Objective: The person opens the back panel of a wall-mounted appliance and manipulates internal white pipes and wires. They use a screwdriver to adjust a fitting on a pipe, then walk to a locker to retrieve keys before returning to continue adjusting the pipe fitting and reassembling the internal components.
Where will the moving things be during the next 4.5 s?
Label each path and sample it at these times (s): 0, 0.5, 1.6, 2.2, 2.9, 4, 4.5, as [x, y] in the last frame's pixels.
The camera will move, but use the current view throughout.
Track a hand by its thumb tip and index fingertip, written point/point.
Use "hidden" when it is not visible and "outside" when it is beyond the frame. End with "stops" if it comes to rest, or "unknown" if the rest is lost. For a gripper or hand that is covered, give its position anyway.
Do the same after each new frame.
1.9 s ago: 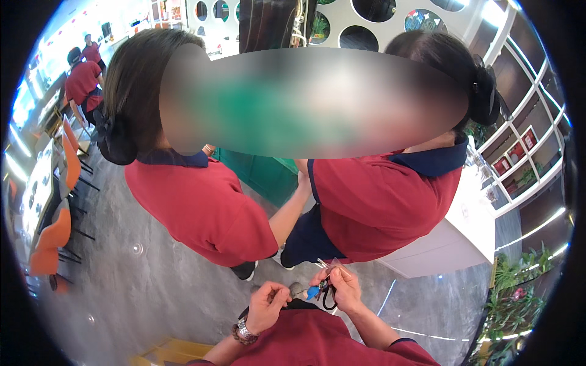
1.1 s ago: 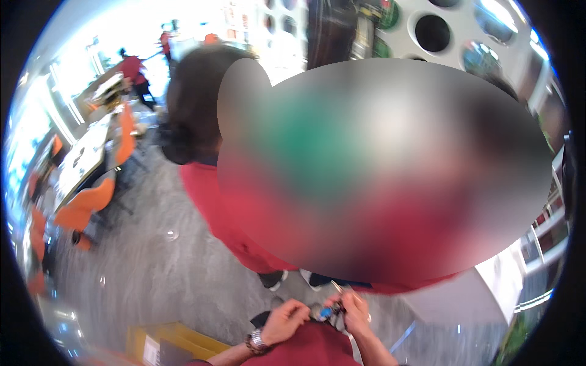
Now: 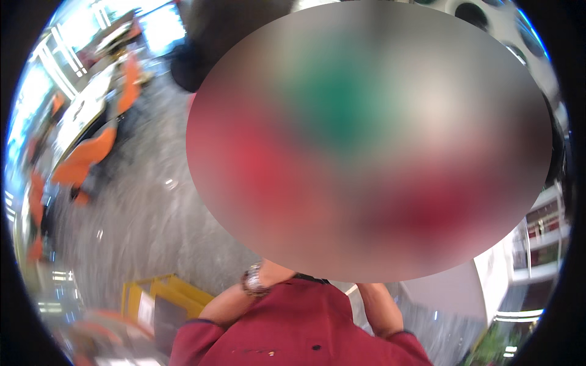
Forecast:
bunch of keys with blue charm and clear tag: hidden [352, 243] [351, 246] [382, 208] [366, 164] [378, 98] [377, 95]
white pipe with threaded fitting: [402, 105] [402, 105] [402, 105] [402, 105] [404, 97] [379, 60] [387, 56]
left hand: [307, 245]/[310, 243] [310, 252]/[311, 251] [324, 249]/[324, 249] [338, 173]/[338, 174] [397, 96]/[403, 102] [373, 81]/[369, 87] [370, 84]/[367, 89]
right hand: [349, 237]/[347, 227] [378, 220]/[358, 229] [375, 231]/[357, 236] [399, 193]/[380, 198] [383, 159]/[368, 160] [378, 92]/[378, 99] [373, 92]/[378, 95]

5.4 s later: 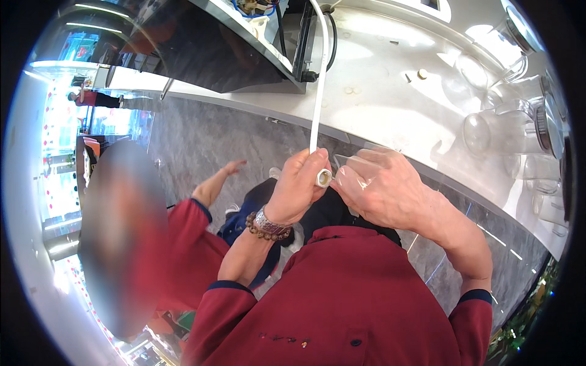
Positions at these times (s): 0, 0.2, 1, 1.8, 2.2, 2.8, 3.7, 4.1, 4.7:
bunch of keys with blue charm and clear tag: [346, 176] [345, 173] [336, 169] [316, 179] [320, 178] [313, 183] [311, 177] [314, 175] [323, 199]
white pipe with threaded fitting: [323, 177] [302, 169] [257, 162] [242, 169] [245, 173] [238, 163] [241, 161] [255, 163] [247, 158]
left hand: [320, 149]/[324, 170] [314, 146]/[320, 167] [308, 145]/[310, 168] [300, 148]/[303, 174] [301, 153]/[305, 173] [292, 149]/[298, 170] [293, 150]/[300, 166] stops
right hand: [346, 186]/[357, 182] [334, 181]/[349, 179] [336, 183]/[324, 165] [321, 190]/[321, 184] [324, 195]/[319, 190] [309, 185]/[308, 179] [312, 185]/[310, 180] [313, 188]/[311, 180] [306, 169]/[314, 175]

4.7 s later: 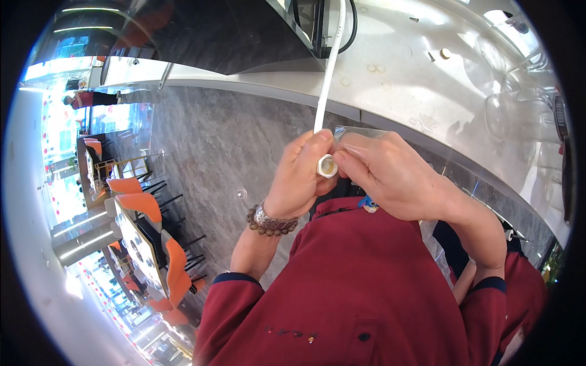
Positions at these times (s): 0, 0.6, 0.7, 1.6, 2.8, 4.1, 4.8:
bunch of keys with blue charm and clear tag: [362, 190] [364, 190] [362, 192] [363, 190] [350, 153] [345, 158] [351, 146]
white pipe with threaded fitting: [327, 165] [324, 163] [323, 164] [322, 163] [326, 117] [324, 122] [321, 156]
left hand: [324, 130]/[334, 151] [323, 129]/[335, 147] [322, 129]/[332, 150] [319, 131]/[343, 138] [329, 123]/[340, 141] [329, 130]/[335, 153] [319, 126]/[322, 150]
right hand: [343, 157]/[349, 163] [342, 152]/[348, 165] [341, 154]/[348, 167] [333, 151]/[342, 160] [357, 176]/[355, 164] [359, 173]/[354, 161] [350, 164]/[356, 154]

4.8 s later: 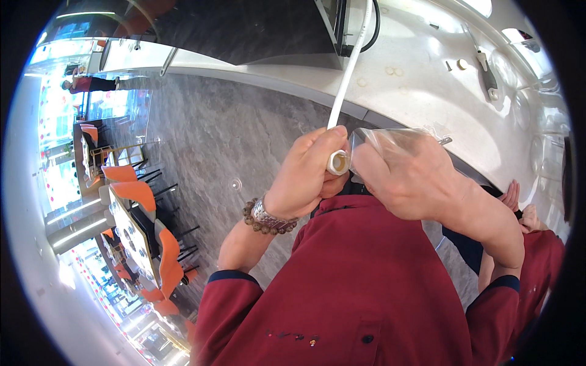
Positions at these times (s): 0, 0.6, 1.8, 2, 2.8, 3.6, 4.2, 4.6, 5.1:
bunch of keys with blue charm and clear tag: [371, 154] [374, 152] [370, 201] [369, 208] [375, 210] [364, 183] [340, 148] [351, 160] [364, 157]
white pipe with threaded fitting: [338, 162] [346, 163] [334, 160] [333, 164] [335, 166] [326, 159] [304, 153] [318, 160] [332, 164]
left hand: [338, 129]/[340, 155] [346, 130]/[348, 155] [333, 124]/[335, 152] [332, 127]/[337, 157] [335, 127]/[342, 151] [313, 121]/[339, 148] [301, 162]/[314, 138] [317, 174]/[328, 146] [335, 183]/[344, 151]
right hand: [367, 172]/[376, 163] [370, 168]/[373, 157] [356, 159]/[354, 171] [359, 161]/[355, 173] [357, 176]/[368, 186] [359, 160]/[357, 164] [332, 163]/[339, 160] [338, 173]/[344, 171] [352, 173]/[364, 174]

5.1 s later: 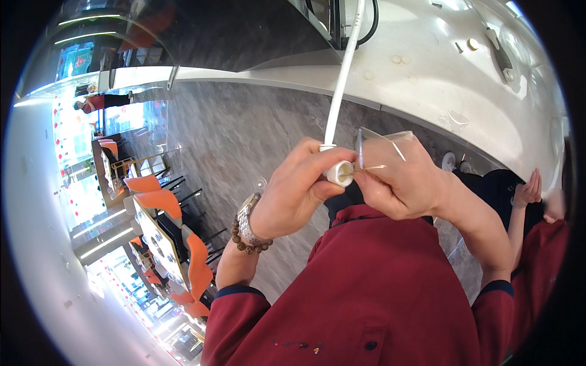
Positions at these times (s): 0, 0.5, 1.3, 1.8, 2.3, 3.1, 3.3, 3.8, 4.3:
bunch of keys with blue charm and clear tag: [374, 161] [369, 155] [361, 158] [363, 157] [363, 162] [360, 147] [357, 144] [351, 138] [355, 180]
white pipe with threaded fitting: [340, 171] [339, 172] [327, 171] [329, 163] [337, 163] [329, 159] [328, 157] [325, 154] [323, 162]
left hand: [344, 190]/[352, 155] [341, 189]/[349, 155] [313, 166]/[332, 152] [320, 140]/[338, 131] [327, 131]/[336, 149] [324, 127]/[328, 150] [322, 127]/[338, 144] [321, 127]/[331, 143] [318, 126]/[321, 152]
right hand: [361, 179]/[375, 180] [363, 179]/[373, 180] [350, 182]/[362, 177] [345, 170]/[360, 170] [351, 172]/[365, 169] [339, 173]/[359, 159] [342, 168]/[363, 159] [340, 163]/[352, 151] [342, 161]/[347, 167]

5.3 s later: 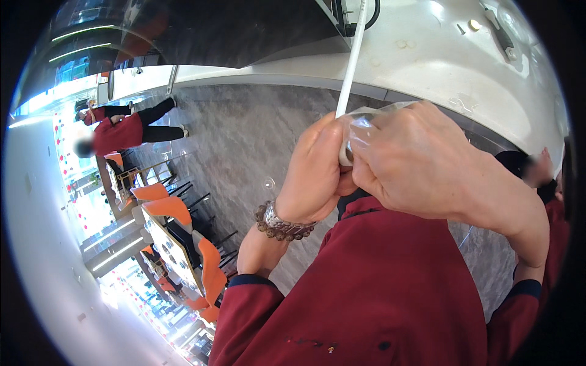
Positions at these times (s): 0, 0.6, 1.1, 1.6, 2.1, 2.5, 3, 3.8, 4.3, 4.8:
bunch of keys with blue charm and clear tag: [364, 135] [367, 143] [363, 150] [365, 147] [380, 190] [385, 189] [385, 190] [372, 173] [365, 167] [363, 150]
white pipe with threaded fitting: [345, 154] [344, 156] [343, 156] [342, 162] [336, 163] [338, 163] [340, 167] [336, 169] [335, 166] [339, 160]
left hand: [337, 119]/[357, 131] [338, 120]/[348, 143] [339, 120]/[352, 140] [338, 125]/[346, 147] [333, 123]/[344, 143] [335, 119]/[347, 142] [337, 122]/[344, 146] [335, 123]/[341, 149] [333, 120]/[336, 147] [337, 119]/[351, 136]
right hand: [371, 154]/[376, 149] [368, 157]/[381, 162] [366, 157]/[377, 160] [366, 162]/[377, 166] [356, 162]/[376, 171] [359, 161]/[377, 172] [363, 161]/[369, 178] [361, 170]/[371, 182] [360, 172]/[366, 183] [366, 182]/[376, 172]

